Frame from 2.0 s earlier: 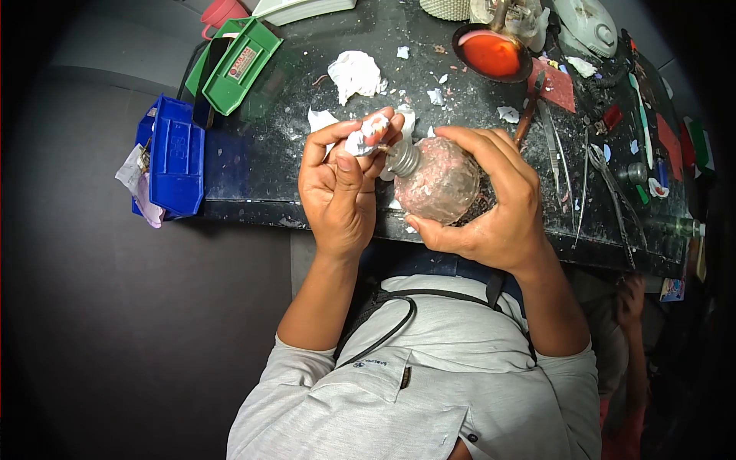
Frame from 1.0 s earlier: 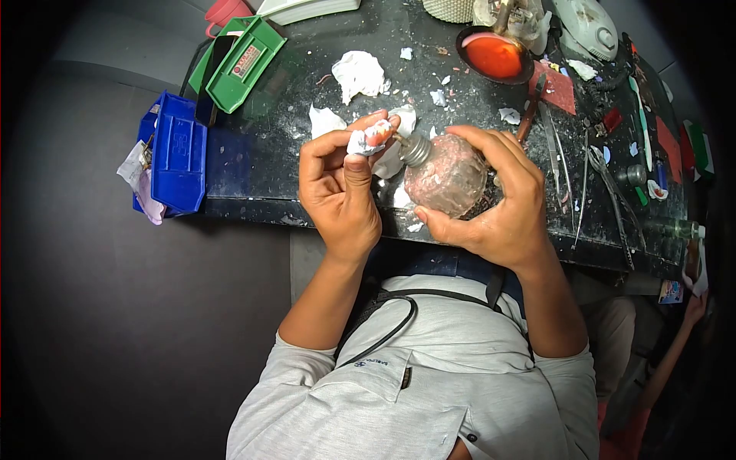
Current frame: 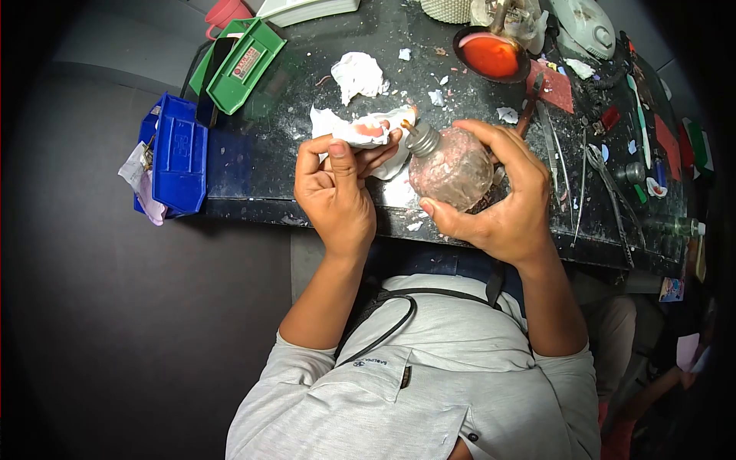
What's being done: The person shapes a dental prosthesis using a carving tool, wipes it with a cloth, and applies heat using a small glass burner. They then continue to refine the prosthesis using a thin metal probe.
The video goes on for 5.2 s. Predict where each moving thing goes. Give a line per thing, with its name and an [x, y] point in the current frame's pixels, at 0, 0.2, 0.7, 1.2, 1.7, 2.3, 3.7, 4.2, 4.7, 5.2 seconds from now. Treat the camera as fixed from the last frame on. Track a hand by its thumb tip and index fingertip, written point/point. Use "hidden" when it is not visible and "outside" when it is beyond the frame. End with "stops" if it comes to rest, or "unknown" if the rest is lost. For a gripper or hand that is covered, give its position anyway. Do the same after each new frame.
white dental cast with pink wax denture: [362, 132] [366, 132] [365, 135] [364, 135] [361, 148] [362, 150] [373, 133] [379, 135] [368, 133] [371, 136]
round glass spirit burner: [449, 167] [443, 172] [440, 178] [442, 177] [440, 182] [438, 184] [442, 180] [445, 176] [459, 161] [448, 176]
left hand: [337, 145]/[347, 141] [340, 146]/[346, 141] [341, 148]/[347, 138] [341, 148]/[351, 140] [320, 136]/[352, 144] [321, 139]/[353, 144] [365, 148]/[352, 133] [374, 148]/[361, 132] [350, 143]/[356, 132] [358, 148]/[353, 134]
right hand: [436, 200]/[467, 128] [431, 206]/[458, 132] [430, 212]/[454, 137] [431, 213]/[455, 139] [433, 218]/[453, 140] [433, 219]/[449, 143] [433, 217]/[456, 140] [433, 213]/[457, 137] [443, 199]/[473, 131] [440, 209]/[462, 135]

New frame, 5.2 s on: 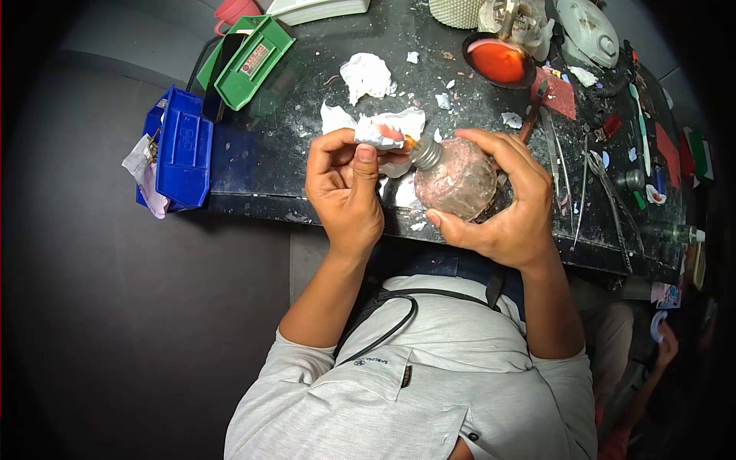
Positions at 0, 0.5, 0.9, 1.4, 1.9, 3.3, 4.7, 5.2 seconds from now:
white dental cast with pink wax denture: [379, 136] [371, 135] [371, 135] [391, 144] [400, 155] [414, 166] [418, 173] [422, 170]
round glass spirit burner: [453, 177] [463, 153] stops
wood-handled wax carving knife: [529, 123] [529, 123] [555, 139] [583, 160] [564, 140] [566, 160] [528, 206] [555, 188]
left hand: [367, 147]/[361, 132] [352, 147]/[354, 131] [354, 146]/[349, 111] [406, 181]/[372, 111] [414, 188]/[390, 120] [428, 202]/[408, 130] [436, 213]/[422, 140] [435, 208]/[423, 138]
right hand: [444, 209]/[468, 137] [452, 187]/[493, 128] [526, 139]/[537, 136] [587, 151]/[605, 124] [584, 147]/[589, 121] [587, 160]/[577, 143] [535, 199]/[545, 183] [576, 184]/[575, 168]

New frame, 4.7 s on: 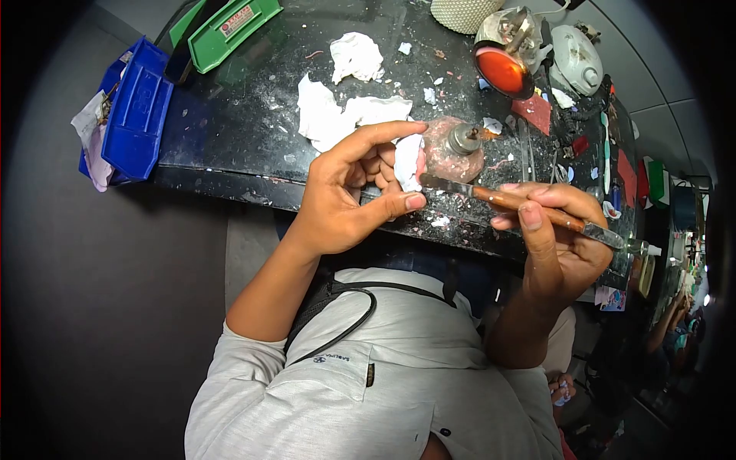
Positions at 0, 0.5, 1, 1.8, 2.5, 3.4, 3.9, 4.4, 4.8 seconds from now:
white dental cast with pink wax denture: [409, 162] [412, 160] [412, 162] [414, 162] [403, 144] [361, 100] [404, 116] [401, 117] [367, 123]
round glass spirit burner: [452, 151] [452, 151] [452, 151] [452, 151] [452, 151] [469, 176] [463, 196] [465, 198] [499, 189]
wood-handled wax carving knife: [531, 208] [549, 195] [523, 190] [519, 190] [526, 185] [543, 171] stops
left hand: [422, 204]/[419, 129] [421, 200]/[417, 127] [420, 199]/[420, 129] [422, 201]/[421, 129] [398, 158]/[398, 107] [354, 116]/[330, 73] [395, 133]/[384, 87] [393, 136]/[373, 82] [351, 139]/[350, 98]
right hand: [533, 202]/[542, 189] [566, 194]/[565, 179] [525, 190]/[534, 175] [524, 189]/[532, 173] [520, 163]/[532, 179] [447, 209]/[492, 145] [439, 236]/[482, 156] [442, 240]/[482, 166] [473, 235]/[509, 158]

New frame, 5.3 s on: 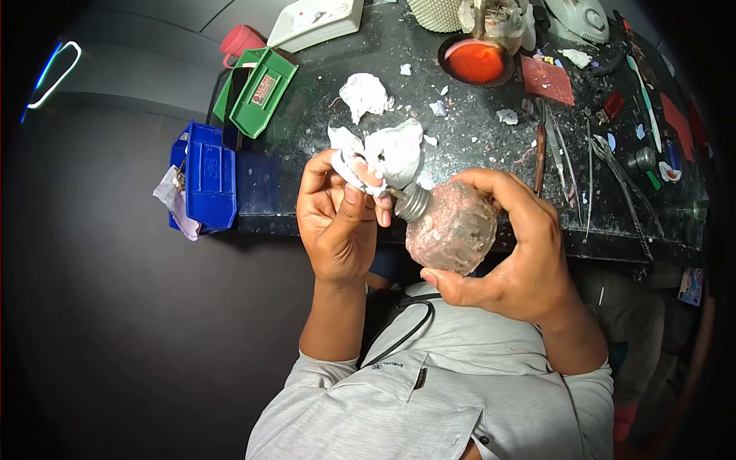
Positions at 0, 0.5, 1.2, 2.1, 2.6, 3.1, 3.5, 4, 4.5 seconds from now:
white dental cast with pink wax denture: [359, 171] [365, 169] [372, 179] [368, 193] [368, 193] [370, 197] [374, 203] [377, 205] [380, 207]
round glass spirit burner: [449, 225] [466, 206] [456, 220] [450, 231] [450, 229] [468, 216] [448, 233] stops
left hand: [348, 189]/[338, 151] [348, 183]/[342, 141] [352, 187]/[354, 147] [363, 210]/[329, 177] [365, 211]/[328, 177] [350, 207]/[366, 155] [351, 214]/[376, 159] [355, 216]/[380, 162] [357, 212]/[383, 163]
right hand: [441, 270]/[464, 181] [450, 253]/[479, 170] [452, 261]/[470, 177] [443, 275]/[465, 188] [447, 272]/[463, 185] [462, 264]/[480, 174] [443, 278]/[460, 190] [447, 277]/[462, 188] [442, 282]/[461, 196]

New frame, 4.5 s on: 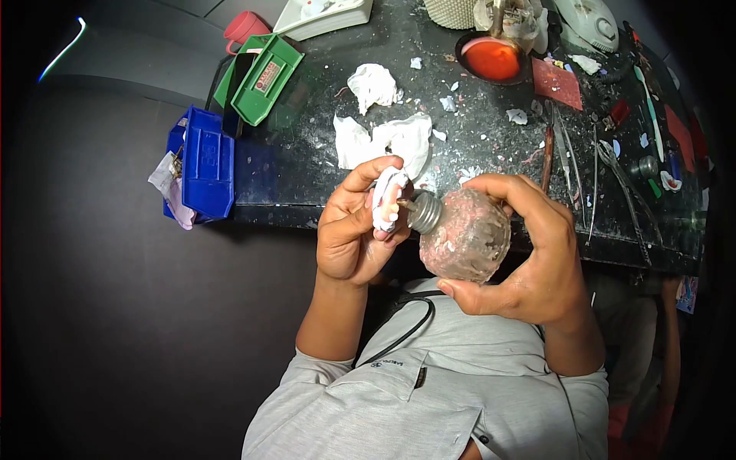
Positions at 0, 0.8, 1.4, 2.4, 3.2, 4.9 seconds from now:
white dental cast with pink wax denture: [390, 199] [404, 189] [412, 170] [402, 172] [404, 177] [406, 181]
round glass spirit burner: [462, 233] [477, 226] [534, 206] [477, 227] [477, 223] [482, 219]
left hand: [366, 203]/[394, 154] [380, 186]/[399, 145] [399, 194]/[402, 139] [388, 195]/[413, 133] [390, 203]/[417, 136] [379, 196]/[422, 144]
right hand: [452, 279]/[475, 192] [466, 271]/[491, 184] [519, 247]/[545, 164] [463, 273]/[492, 187] [461, 266]/[490, 186] [465, 264]/[496, 183]

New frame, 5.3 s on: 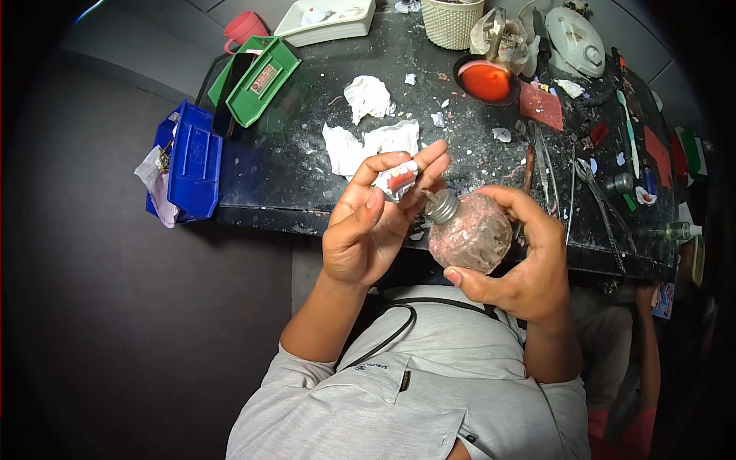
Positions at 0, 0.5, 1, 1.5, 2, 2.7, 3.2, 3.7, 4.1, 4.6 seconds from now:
white dental cast with pink wax denture: [397, 181] [391, 175] [388, 170] [404, 177] [411, 181] [396, 181] [411, 193] [410, 195] [411, 196] [406, 192]
round glass spirit burner: [468, 232] [495, 222] [485, 225] [475, 229] [465, 233] [504, 216] [470, 236] stops
left hand: [369, 186]/[413, 149] [353, 164]/[402, 158] [370, 170]/[392, 154] [410, 195]/[395, 142] [421, 206]/[402, 144] [372, 177]/[408, 179] [379, 185]/[414, 174] [387, 196]/[412, 173] [390, 198]/[410, 174] [362, 175]/[417, 178]
right hand: [454, 273]/[482, 199] [480, 258]/[506, 190] unknown

